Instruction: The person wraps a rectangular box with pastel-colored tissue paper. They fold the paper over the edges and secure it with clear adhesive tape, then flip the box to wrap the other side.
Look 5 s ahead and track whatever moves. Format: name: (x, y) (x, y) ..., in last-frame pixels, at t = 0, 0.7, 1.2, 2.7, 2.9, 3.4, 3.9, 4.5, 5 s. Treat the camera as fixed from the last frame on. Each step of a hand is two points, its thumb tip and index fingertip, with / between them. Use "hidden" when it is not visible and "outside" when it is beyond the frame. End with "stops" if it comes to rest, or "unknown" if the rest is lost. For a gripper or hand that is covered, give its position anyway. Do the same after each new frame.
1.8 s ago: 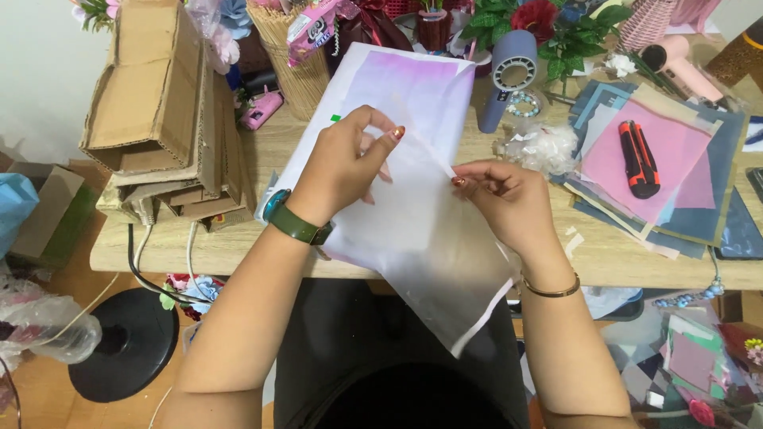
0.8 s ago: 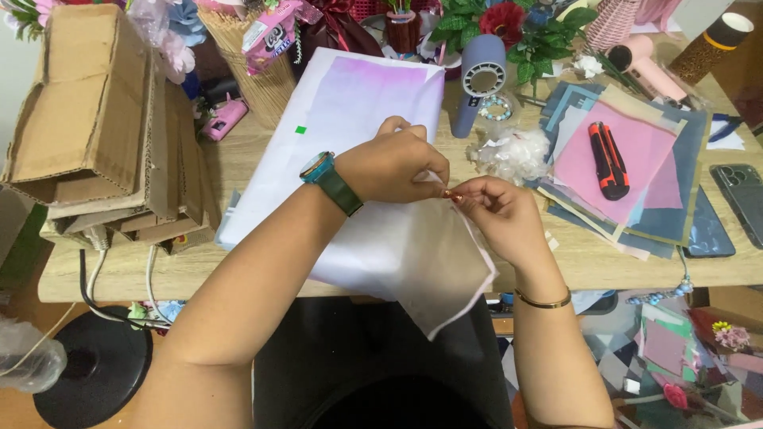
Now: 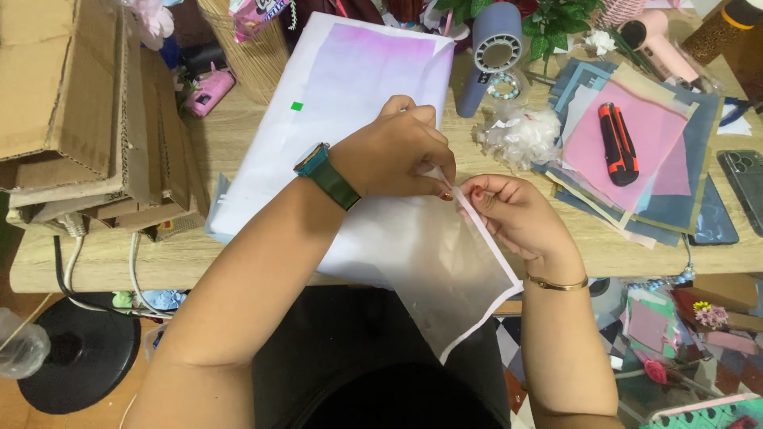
translucent sheet with pale pink border: (435, 253) (440, 249) (464, 234) (476, 150) (476, 164) (476, 178) (622, 187) (682, 97) (615, 121)
crumpled wad of clear tape: (521, 136) (521, 136) (521, 136) hidden hidden (539, 140) (528, 133) stops
left hand: (445, 196)/(442, 184) (444, 190)/(443, 183) (481, 173)/(471, 189) (383, 116)/(379, 113) (390, 121)/(386, 118) (482, 106)/(471, 110) (581, 173)/(565, 150) (633, 115)/(627, 100) (576, 162)/(584, 139)
right hand: (471, 191)/(463, 195) (462, 181)/(459, 189) (492, 168)/(489, 179) (532, 129)/(540, 117) (525, 136)/(537, 124) (525, 171)/(562, 116) (673, 178)/(636, 176) (716, 182)/(746, 157) (617, 172)/(627, 170)

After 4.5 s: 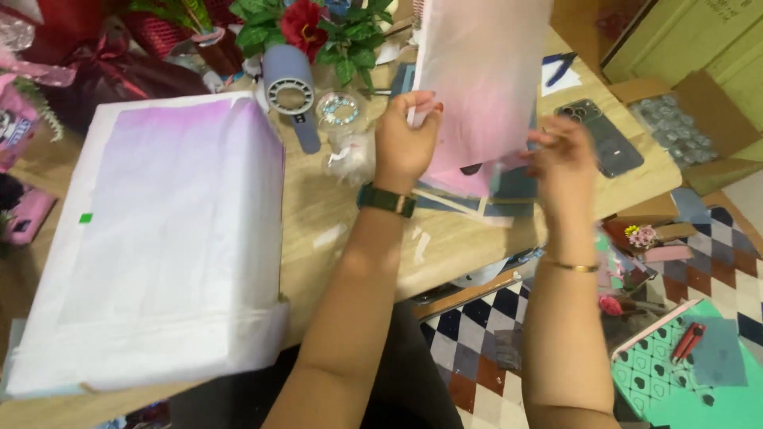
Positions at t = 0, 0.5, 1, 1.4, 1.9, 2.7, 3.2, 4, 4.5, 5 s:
translucent sheet with pale pink border: (483, 83) (455, 114) (465, 129) (467, 124) (461, 131) stops
red and black utility knife: (472, 149) (460, 133) (500, 85) (467, 129) (466, 135) stops
left hand: (439, 116)/(430, 104) (429, 164)/(427, 141) (424, 167)/(435, 141) (440, 147)/(446, 128) (443, 116)/(443, 92) (181, 311)/(156, 278) (183, 311)/(182, 315) (213, 315)/(191, 312) (260, 328)/(256, 315) (287, 301)/(284, 284)
right hand: (530, 155)/(547, 124) (461, 164)/(475, 158) (493, 130)/(508, 118) (457, 162)/(489, 139) (415, 201)/(434, 179) (289, 302)/(286, 268) (283, 334)/(279, 319) (279, 317)/(279, 308) (302, 333)/(303, 304) (307, 325)/(301, 295)

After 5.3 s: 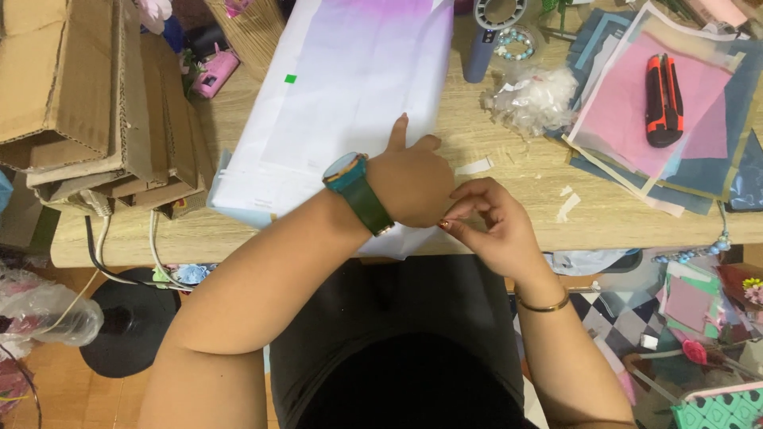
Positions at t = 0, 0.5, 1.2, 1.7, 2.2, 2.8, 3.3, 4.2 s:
left hand: (435, 207)/(425, 200) (429, 210)/(422, 199) (423, 201)/(419, 197) (446, 212)/(436, 197) (429, 204)/(428, 199) (439, 200)/(440, 198) (439, 202)/(451, 189) (439, 209)/(462, 196)
right hand: (442, 228)/(451, 198) (442, 233)/(455, 232) (441, 227)/(455, 233) (452, 217)/(467, 187) (452, 221)/(466, 174) (430, 217)/(430, 196) (431, 220)/(435, 199) (424, 215)/(423, 211)

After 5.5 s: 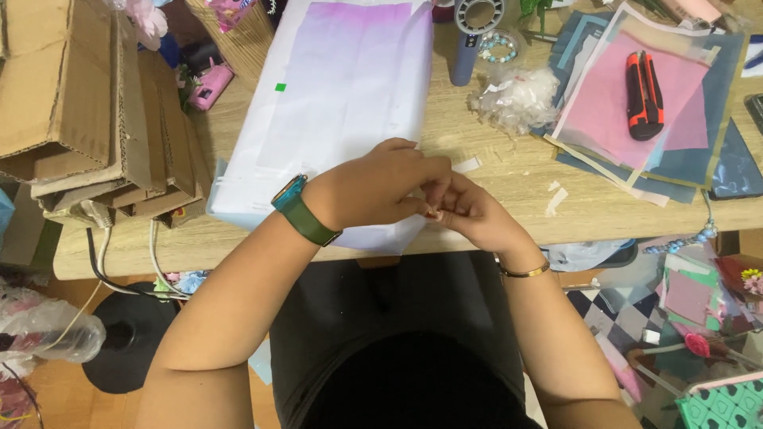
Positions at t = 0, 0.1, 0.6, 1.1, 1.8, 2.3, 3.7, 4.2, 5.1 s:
strip of clear tape: hidden hidden hidden hidden hidden hidden (413, 137) (519, 164) (536, 85)
crumpled wad of clear tape: (517, 99) (517, 99) (517, 99) (517, 99) (517, 99) (517, 99) (517, 99) (517, 99) (530, 90)
left hand: (425, 213)/(431, 202) (423, 205)/(432, 194) (420, 204)/(438, 200) (427, 208)/(443, 201) (432, 215)/(444, 208) (432, 223)/(447, 218) (413, 146)/(414, 133) (513, 217)/(527, 189) (517, 89)/(499, 86)
right hand: (428, 213)/(426, 197) (429, 218)/(426, 200) (436, 218)/(436, 207) (436, 220)/(439, 212) (430, 215)/(437, 221) (433, 213)/(433, 217) (446, 187)/(444, 179) (510, 192)/(517, 179) (540, 93)/(551, 85)

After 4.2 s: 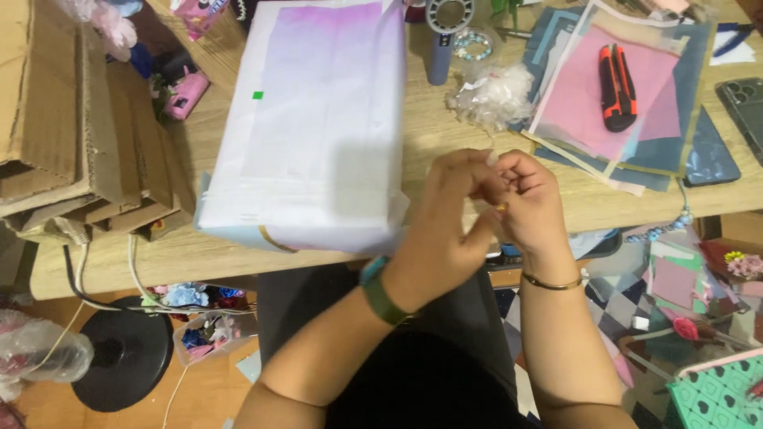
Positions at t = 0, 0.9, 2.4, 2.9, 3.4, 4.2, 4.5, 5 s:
strip of clear tape: (492, 161) (509, 81) hidden hidden hidden hidden hidden hidden
crumpled wad of clear tape: (492, 95) (503, 85) (505, 89) (507, 84) (492, 94) stops
left hand: (487, 214)/(498, 185) (491, 86)/(473, 84) (470, 95)/(470, 89) (503, 99)/(508, 95) (474, 186)/(451, 135) (401, 199)/(401, 153) (410, 195)/(396, 158) (385, 229)/(378, 184)
right hand: (488, 188)/(493, 175) (513, 89)/(524, 81) (569, 68)/(567, 68) (558, 70)/(564, 68) (553, 78)/(563, 71) (424, 209)/(411, 199) (403, 241)/(409, 230) (421, 222)/(422, 210)

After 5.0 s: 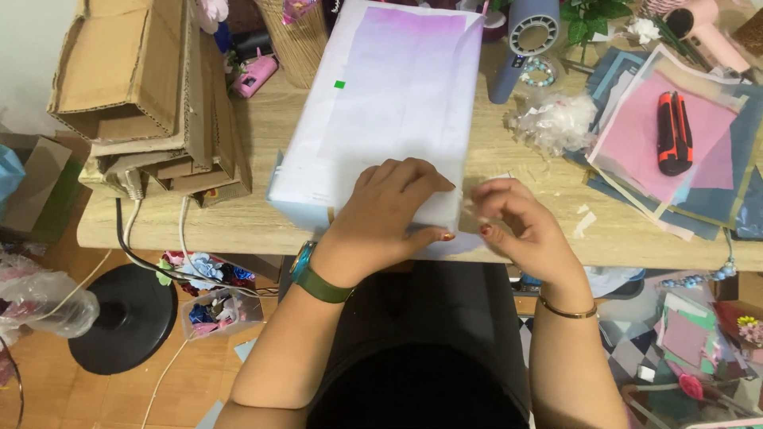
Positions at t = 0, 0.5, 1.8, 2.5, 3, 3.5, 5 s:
box wrapped in white and lilac paper: (384, 119) (384, 119) (384, 119) (425, 123) (440, 119) stops
left hand: (445, 234)/(443, 189) (462, 240)/(438, 176) (406, 172)/(365, 155) (376, 176)/(340, 134) (424, 192)/(411, 170) (427, 154)/(430, 162) (420, 154)/(427, 161)
right hand: (475, 233)/(477, 221) (469, 226)/(465, 214) (466, 224)/(488, 176) (503, 176)/(506, 145) (482, 182)/(477, 171) (469, 163)/(501, 191) (467, 180)/(478, 183)

